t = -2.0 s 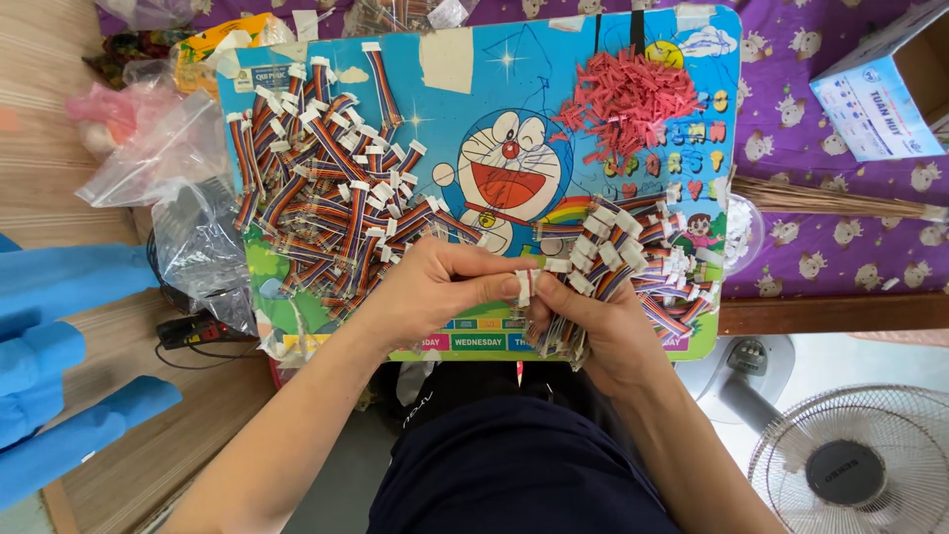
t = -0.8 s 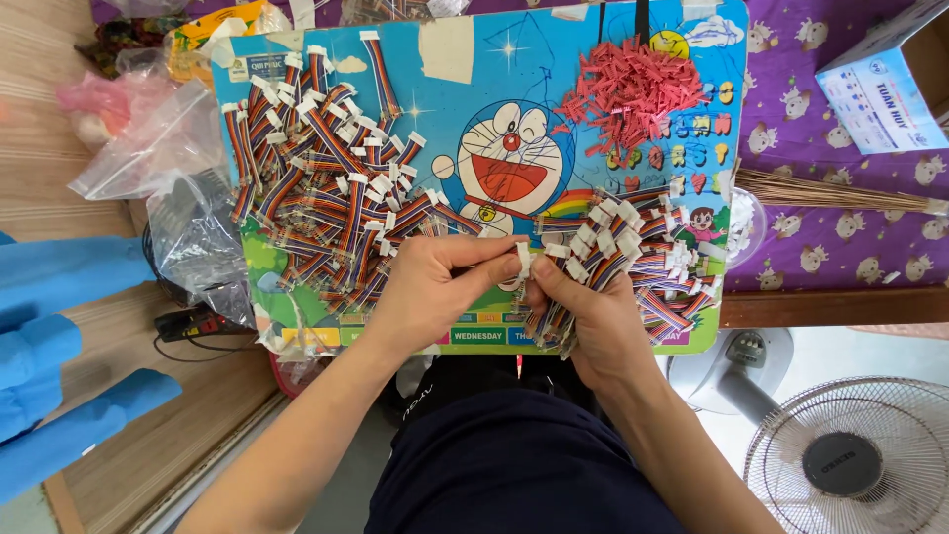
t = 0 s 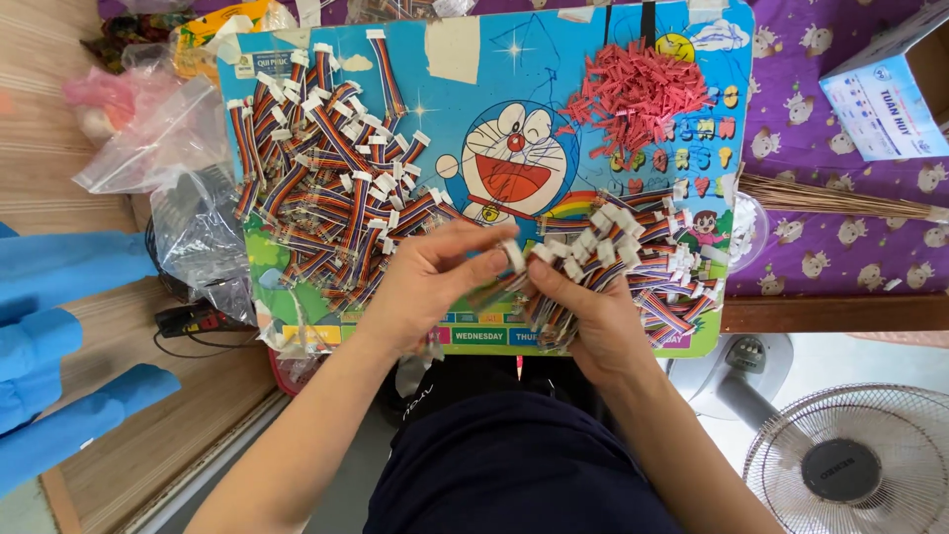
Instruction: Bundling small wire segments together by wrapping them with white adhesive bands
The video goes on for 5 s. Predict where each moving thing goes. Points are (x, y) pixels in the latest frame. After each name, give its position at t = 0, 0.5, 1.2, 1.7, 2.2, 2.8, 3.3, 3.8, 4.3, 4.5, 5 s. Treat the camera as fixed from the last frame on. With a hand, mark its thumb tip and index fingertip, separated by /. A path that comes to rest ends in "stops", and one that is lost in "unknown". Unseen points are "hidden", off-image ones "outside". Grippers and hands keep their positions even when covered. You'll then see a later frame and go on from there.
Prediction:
bundle of striped wires with white connectors: (581, 276) (584, 280) (621, 258) (631, 238) (608, 247) (620, 258) (620, 251) (623, 256) (656, 244) (638, 232) (640, 225)
striped wire segment with white connector: hidden (428, 274) (557, 123) (559, 154) (513, 240) (533, 258) (534, 256) (550, 234) hidden hidden hidden
striped wire segment with white connector: hidden hidden hidden hidden hidden (522, 195) (522, 195) (522, 195) (527, 179) (530, 199) (548, 158)
left hand: (499, 254)/(504, 224) (445, 284)/(441, 271) (561, 139)/(567, 127) (565, 171)/(580, 152) (533, 247)/(552, 223) (554, 288)/(570, 227) (544, 265)/(556, 237) (552, 233)/(564, 215) (527, 196)/(527, 184) (542, 225)/(546, 215) (559, 185)/(558, 183)
right hand: (534, 261)/(537, 253) (529, 267)/(533, 254) (575, 245)/(576, 232) (581, 223)/(582, 209) (545, 241)/(551, 226) (557, 259)/(563, 252) (545, 256)/(548, 260) (578, 237)/(582, 216) (612, 218)/(609, 225) (583, 216)/(589, 212) (584, 219)/(593, 207)

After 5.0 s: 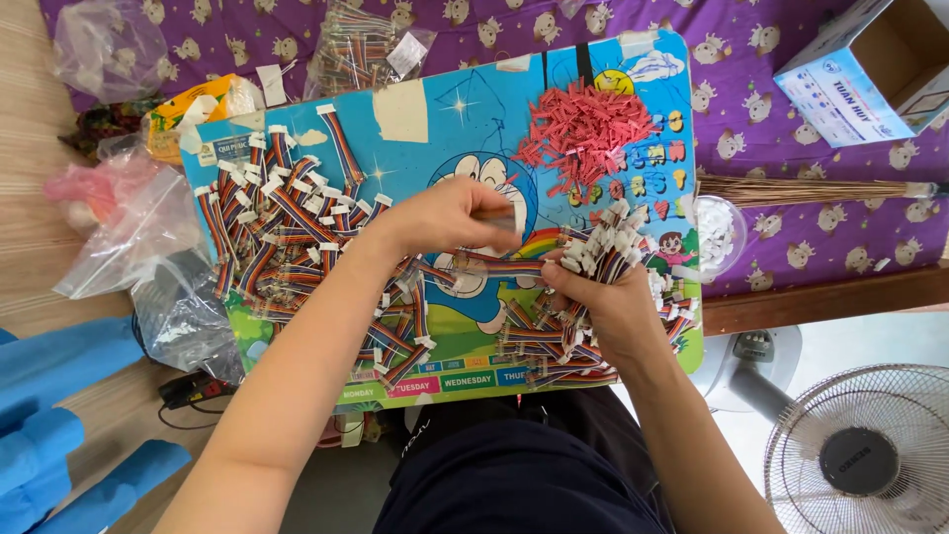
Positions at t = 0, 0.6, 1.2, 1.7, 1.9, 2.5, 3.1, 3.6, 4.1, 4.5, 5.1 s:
bundle of striped wires with white connectors: (596, 270) (587, 289) (565, 309) (556, 328) (559, 323) (554, 317) (546, 304) (579, 283) (614, 300) (632, 305) (591, 323)
striped wire segment with white connector: (497, 217) (520, 248) (470, 321) (464, 343) (462, 346) (479, 325) hidden hidden hidden hidden hidden
striped wire segment with white connector: (341, 144) (341, 144) (341, 144) (341, 144) (341, 144) (341, 144) (324, 129) (448, 197) (588, 186) (550, 172) (512, 275)
left hand: (513, 239)/(513, 235) (529, 252)/(546, 244) (489, 330)/(501, 303) (488, 340)/(497, 314) (495, 363)/(502, 315) (491, 318)/(500, 287) (364, 156)/(340, 149) (438, 202)/(438, 196) (583, 201)/(592, 199) (550, 181)/(552, 174) (550, 317)/(560, 309)
right hand: (541, 271)/(549, 256) (543, 266)/(543, 267) (506, 316)/(516, 301) (507, 327)/(515, 321) (510, 322)/(516, 314) (506, 328)/(512, 320) (514, 293)/(509, 276) (550, 253)/(537, 253) (568, 291)/(572, 281) (583, 291)/(586, 280) (547, 319)/(548, 295)

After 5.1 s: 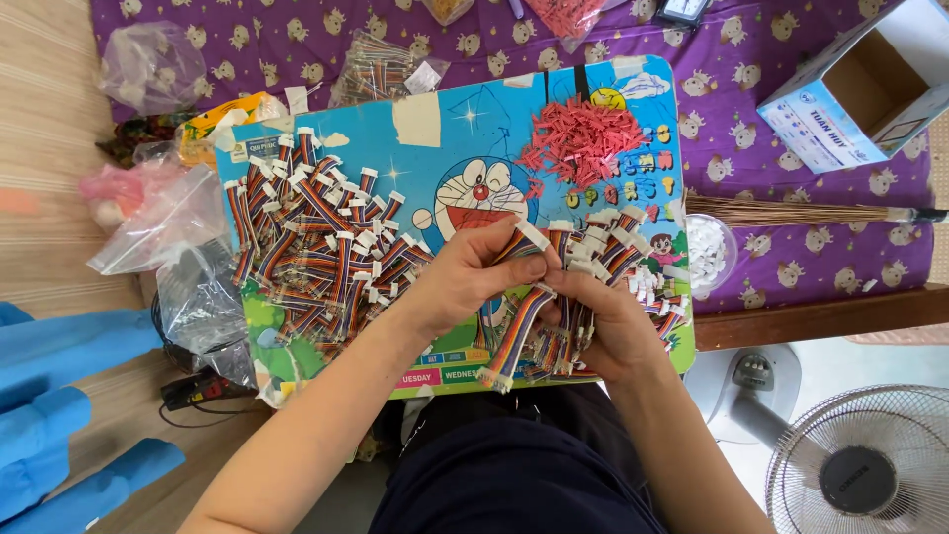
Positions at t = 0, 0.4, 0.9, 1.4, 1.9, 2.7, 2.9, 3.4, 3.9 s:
bundle of striped wires with white connectors: (586, 289) (590, 296) (589, 301) (572, 319) (571, 322) (564, 321) (542, 324) (544, 313) (518, 305)
striped wire segment with white connector: (515, 246) (507, 290) (487, 316) (492, 333) (470, 342) (489, 302) hidden hidden hidden
striped wire segment with white connector: hidden hidden hidden hidden hidden hidden hidden (346, 290) (395, 291)
left hand: (548, 269)/(557, 263) (541, 299)/(552, 281) (515, 314)/(523, 290) (508, 323)/(523, 304) (497, 339)/(513, 301) (511, 301)/(522, 271) (521, 304)/(520, 276) (362, 293)/(351, 286) (427, 295)/(421, 300)
right hand: (546, 284)/(547, 265) (542, 304)/(549, 280) (531, 304)/(538, 286) (526, 317)/(532, 305) (527, 317)/(534, 313) (529, 320)/(530, 303) (503, 329)/(507, 299) (502, 295)/(507, 303) (482, 297)/(484, 299)

